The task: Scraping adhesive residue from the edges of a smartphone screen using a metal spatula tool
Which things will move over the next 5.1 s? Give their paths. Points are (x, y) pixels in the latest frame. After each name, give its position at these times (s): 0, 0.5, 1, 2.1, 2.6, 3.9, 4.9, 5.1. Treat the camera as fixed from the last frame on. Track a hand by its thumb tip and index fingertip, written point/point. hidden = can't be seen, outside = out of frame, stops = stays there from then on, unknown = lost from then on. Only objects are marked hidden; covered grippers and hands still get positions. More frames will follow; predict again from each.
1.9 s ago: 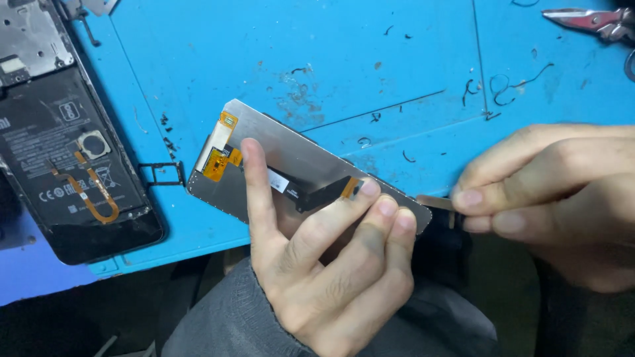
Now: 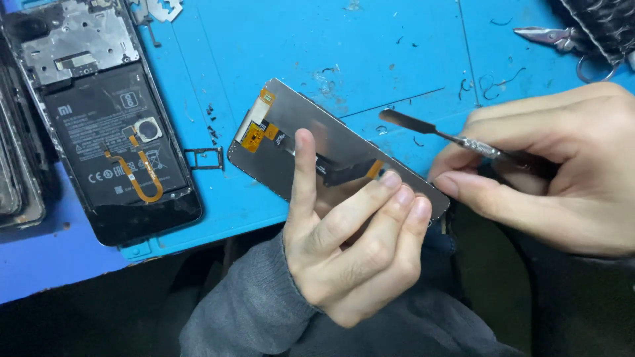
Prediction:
metal spatula tool: hidden (444, 164) (442, 152) (470, 147) (485, 152) (478, 149) (495, 157) (486, 150)

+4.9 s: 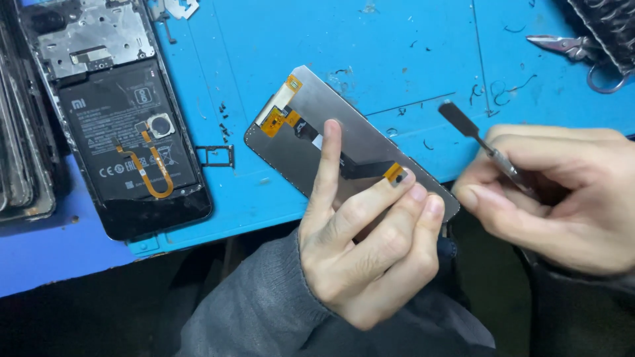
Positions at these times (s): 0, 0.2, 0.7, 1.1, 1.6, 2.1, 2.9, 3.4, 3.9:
smartphone screen panel with orange flex cable: (351, 162) (354, 160) (353, 162) (354, 160) (352, 163) (357, 164) (348, 174) (345, 169) (340, 170)
metal spatula tool: (504, 164) (496, 156) (487, 152) (514, 164) (490, 157) (458, 176) (581, 132) (484, 181) (471, 187)
left hand: (434, 208)/(432, 213) (437, 207)/(435, 213) (442, 208)/(434, 216) (438, 209)/(436, 213) (435, 210)/(432, 217) (438, 220)/(439, 216) (435, 192)/(435, 197) (434, 175)/(435, 188) (426, 178)/(424, 197)
right hand: (458, 176)/(469, 204) (453, 178)/(465, 200) (447, 168)/(467, 184) (458, 190)/(457, 196) (448, 187)/(453, 191) (455, 183)/(472, 195) (542, 135)/(504, 138) (508, 190)/(486, 173) (502, 189)/(476, 180)

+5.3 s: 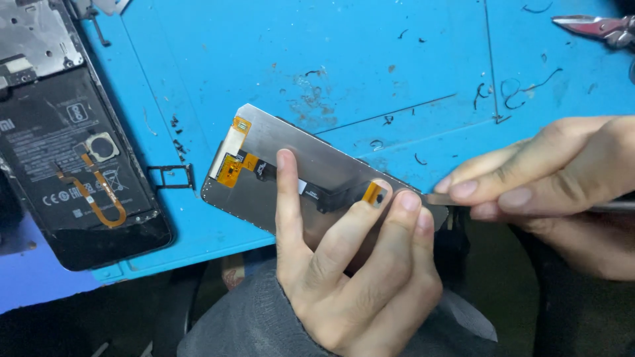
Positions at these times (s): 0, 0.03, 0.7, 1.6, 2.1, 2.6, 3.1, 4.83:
smartphone screen panel with orange flex cable: (324, 191) (323, 191) (325, 191) (326, 191) (326, 192) (328, 194) (325, 193) (332, 203)
metal spatula tool: (471, 201) (471, 201) (477, 200) (593, 188) (596, 187) (592, 184) (595, 183) hidden
left hand: (428, 213)/(427, 229) (429, 215)/(428, 228) (431, 212)/(429, 228) (432, 213)/(427, 232) (434, 219)/(429, 235) (432, 224)/(430, 235) (432, 222)/(426, 238) (438, 240)/(434, 250)
right hand: (496, 219)/(475, 208) (494, 220)/(474, 209) (516, 206)/(471, 195) (496, 202)/(484, 208) (494, 201)/(484, 207) (489, 200)/(488, 204) (491, 201)/(480, 206) unknown

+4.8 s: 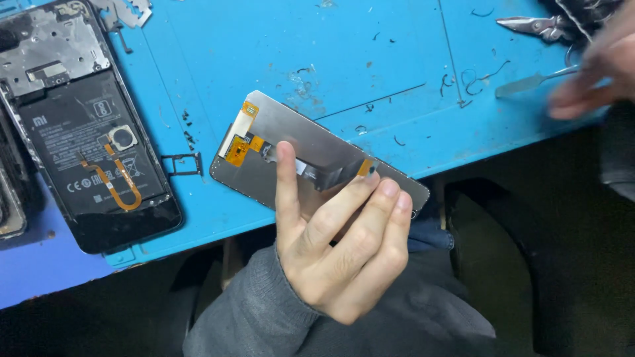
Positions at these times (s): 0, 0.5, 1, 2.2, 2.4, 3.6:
smartphone screen panel with orange flex cable: (319, 175) (320, 168) (310, 164) (312, 164) (315, 164) (318, 164)
metal spatula tool: hidden (548, 134) (469, 169) (456, 174) (458, 176) (452, 174)
left hand: (406, 198)/(405, 209) (408, 183)/(406, 192) (386, 170)/(390, 178) (392, 173)/(392, 194) (398, 171)/(393, 195) (401, 176)/(399, 199)

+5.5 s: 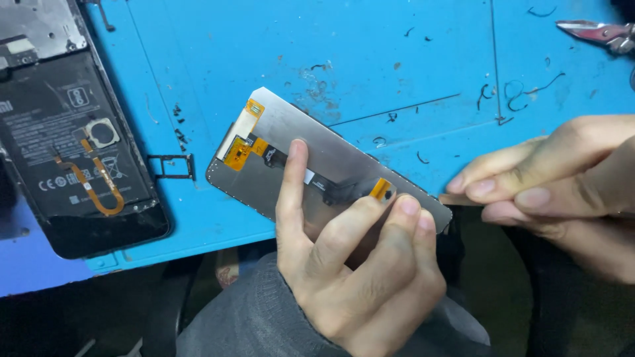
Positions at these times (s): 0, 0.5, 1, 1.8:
smartphone screen panel with orange flex cable: (328, 184) (324, 182) (323, 180) (302, 182)
metal spatula tool: hidden hidden (598, 172) (469, 208)
left hand: (428, 214)/(419, 241) (429, 212)/(425, 236) (418, 221)/(428, 234) (400, 228)/(414, 227)

